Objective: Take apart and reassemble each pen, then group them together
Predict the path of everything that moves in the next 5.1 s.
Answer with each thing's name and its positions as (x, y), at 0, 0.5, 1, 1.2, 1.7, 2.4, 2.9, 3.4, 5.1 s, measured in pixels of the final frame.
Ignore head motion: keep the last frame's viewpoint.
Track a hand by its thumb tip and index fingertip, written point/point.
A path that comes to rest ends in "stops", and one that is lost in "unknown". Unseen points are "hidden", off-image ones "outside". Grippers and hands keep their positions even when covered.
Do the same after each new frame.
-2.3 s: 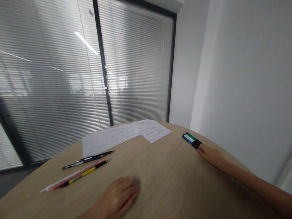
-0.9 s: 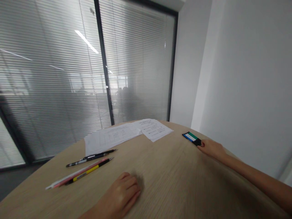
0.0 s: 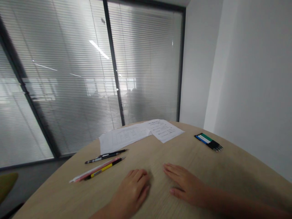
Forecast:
yellow click pen: (104, 168) (104, 168) (104, 168) (104, 168) (114, 163) (116, 163) (119, 164) (123, 151) (171, 190)
silver pen tip cone: (123, 158) (123, 158) (123, 158) (123, 158) (123, 159) (124, 159) (125, 161) (128, 145) (175, 212)
black pen grip sleeve: (117, 161) (117, 161) (117, 161) (117, 161) (119, 161) (119, 162) (121, 164) (125, 149) (174, 205)
left hand: (146, 186)/(152, 182) (117, 165)/(121, 160) (105, 156)/(106, 158) (109, 156)/(107, 159) (116, 162)/(118, 160) (116, 165)/(121, 162) (118, 165)/(120, 162) (122, 154)/(122, 153) outside/(169, 183)
right hand: (171, 193)/(164, 171) (171, 193)/(163, 172) (170, 192)/(163, 172) (170, 193)/(163, 172) (170, 192)/(163, 172) (170, 192)/(163, 172) (170, 192)/(163, 172) (171, 192)/(163, 172) (171, 197)/(168, 197)

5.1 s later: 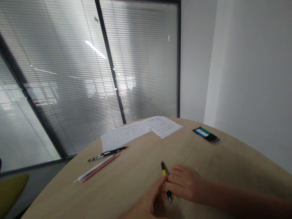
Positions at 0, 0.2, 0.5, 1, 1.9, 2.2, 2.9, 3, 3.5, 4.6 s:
yellow click pen: (166, 181) (164, 179) (154, 171) (130, 166) (117, 176) (117, 173) (117, 172) (118, 173) (147, 179) (158, 168)
silver pen tip cone: (170, 200) (165, 197) (159, 192) (146, 182) (127, 197) (127, 193) (127, 191) (129, 192) (166, 197) hidden
black pen grip sleeve: (169, 194) (164, 191) (164, 164) (139, 175) (122, 186) (123, 183) (122, 182) (124, 182) (157, 190) (171, 163)
left hand: outside/(167, 176) (169, 213)/(166, 175) (154, 179)/(156, 173) (123, 150)/(123, 153) (113, 148)/(104, 161) (113, 147)/(105, 159) (113, 149)/(102, 160) (114, 149)/(103, 161) (139, 170)/(139, 168) (149, 174)/(151, 174)
right hand: (169, 188)/(166, 188) (168, 193)/(161, 187) (173, 190)/(162, 191) (171, 182)/(163, 181) (171, 178)/(164, 178) (171, 179)/(164, 178) (171, 179)/(164, 179) (171, 179)/(164, 179) (169, 193)/(167, 190) (174, 154)/(181, 165)

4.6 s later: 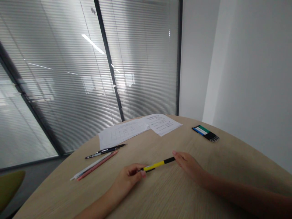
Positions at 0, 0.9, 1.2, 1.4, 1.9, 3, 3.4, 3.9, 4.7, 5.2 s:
yellow click pen: (156, 165) (153, 162) (152, 161) (153, 163) (152, 160) (153, 162) (151, 160) stops
silver pen tip cone: hidden hidden (172, 155) (172, 155) (172, 155) (173, 158) (171, 156) (174, 151) (180, 147) hidden
black pen grip sleeve: (169, 161) (166, 158) (165, 156) (166, 160) (165, 156) (166, 159) (164, 156) (161, 154) (160, 155) (162, 157)
left hand: (147, 172)/(148, 172) (144, 165)/(145, 166) (143, 164)/(144, 166) (144, 165)/(145, 166) (144, 163)/(144, 165) (144, 164)/(145, 162) (142, 163)/(144, 161) (141, 161)/(141, 163) (140, 161)/(141, 160) (141, 162)/(142, 160)
right hand: (173, 152)/(179, 163) (172, 154)/(178, 164) (171, 158)/(171, 157) (171, 155)/(174, 164) (170, 157)/(170, 155) (170, 153)/(172, 162) (169, 156)/(172, 158) (173, 154)/(172, 152) (185, 149)/(179, 149) (172, 154)/(170, 154)

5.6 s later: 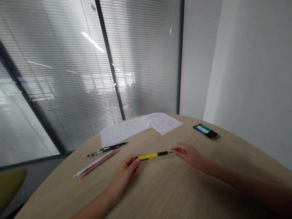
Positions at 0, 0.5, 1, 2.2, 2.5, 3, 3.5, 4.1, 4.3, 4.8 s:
yellow click pen: (151, 156) (149, 154) (149, 154) (145, 153) (145, 153) (147, 155) (145, 154) (146, 155) (145, 154) (142, 151)
thin ink refill: (172, 152) (171, 149) (172, 149) (171, 146) (170, 150) (169, 154) (170, 153) (169, 154) (169, 153) (165, 147)
black pen grip sleeve: (162, 153) (161, 152) (161, 152) (157, 150) (157, 152) (159, 154) (157, 153) (157, 154) (157, 153) (153, 149)
left hand: (142, 159)/(143, 157) (141, 158)/(142, 156) (141, 158)/(142, 156) (137, 155)/(138, 157) (137, 154)/(138, 158) (138, 155)/(139, 157) (137, 155)/(137, 158) (137, 155)/(138, 158) (136, 155)/(137, 158) (134, 153)/(134, 158)
right hand: (175, 152)/(171, 152) (178, 149)/(174, 150) (178, 148)/(175, 150) (179, 145)/(173, 146) (176, 151)/(172, 152) (175, 155)/(172, 156) (174, 158)/(167, 152) (174, 157)/(169, 156) (175, 158)/(168, 154) (179, 150)/(172, 143)

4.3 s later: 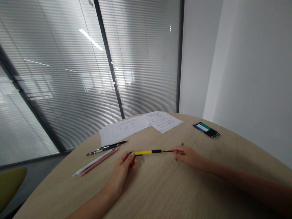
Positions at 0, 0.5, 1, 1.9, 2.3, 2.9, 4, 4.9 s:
yellow click pen: (145, 153) (142, 149) (143, 150) (144, 152) (144, 151) (144, 152) (143, 152) (151, 160)
small metal spring: (166, 151) hidden hidden hidden hidden hidden (177, 146) (177, 146)
thin ink refill: (169, 151) (164, 145) (166, 147) (167, 149) (168, 149) (169, 150) (175, 140) (172, 141)
black pen grip sleeve: (156, 151) (153, 147) (155, 148) (156, 150) (156, 150) (157, 150) (154, 150) (164, 157)
left hand: (136, 153)/(137, 157) (134, 151)/(134, 157) (135, 151)/(135, 157) (136, 153)/(136, 156) (135, 153)/(136, 156) (136, 153)/(137, 155) (134, 154)/(135, 153) (144, 163)/(142, 165)
right hand: (175, 156)/(168, 152) (179, 148)/(171, 141) (182, 145)/(173, 142) (181, 148)/(173, 146) (179, 149)/(175, 152) (176, 151)/(173, 151) (186, 141)/(184, 142) (178, 147)/(173, 146)

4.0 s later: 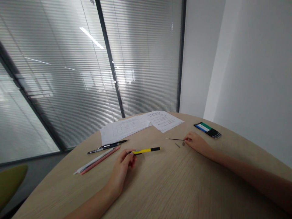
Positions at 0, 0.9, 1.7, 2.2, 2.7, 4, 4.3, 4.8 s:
yellow click pen: (144, 151) (152, 160) (152, 155) (154, 156) (150, 155) (157, 161) (158, 164) (160, 166)
black pen grip sleeve: (155, 149) (165, 157) (171, 152) (172, 152) (177, 141) (168, 140) stops
left hand: (135, 153)/(136, 152) (145, 162)/(143, 164) (141, 157)/(140, 160) (144, 160)/(143, 162) (140, 156)/(140, 158) (146, 161)/(146, 161) (149, 166)/(147, 165) (150, 171)/(150, 162)
right hand: (186, 140)/(185, 142) (179, 146)/(174, 145) (179, 140)/(175, 142) (175, 152)/(172, 152) (180, 139)/(176, 140) (170, 140)/(165, 136) (176, 158)/(171, 159) (177, 165)/(175, 165)

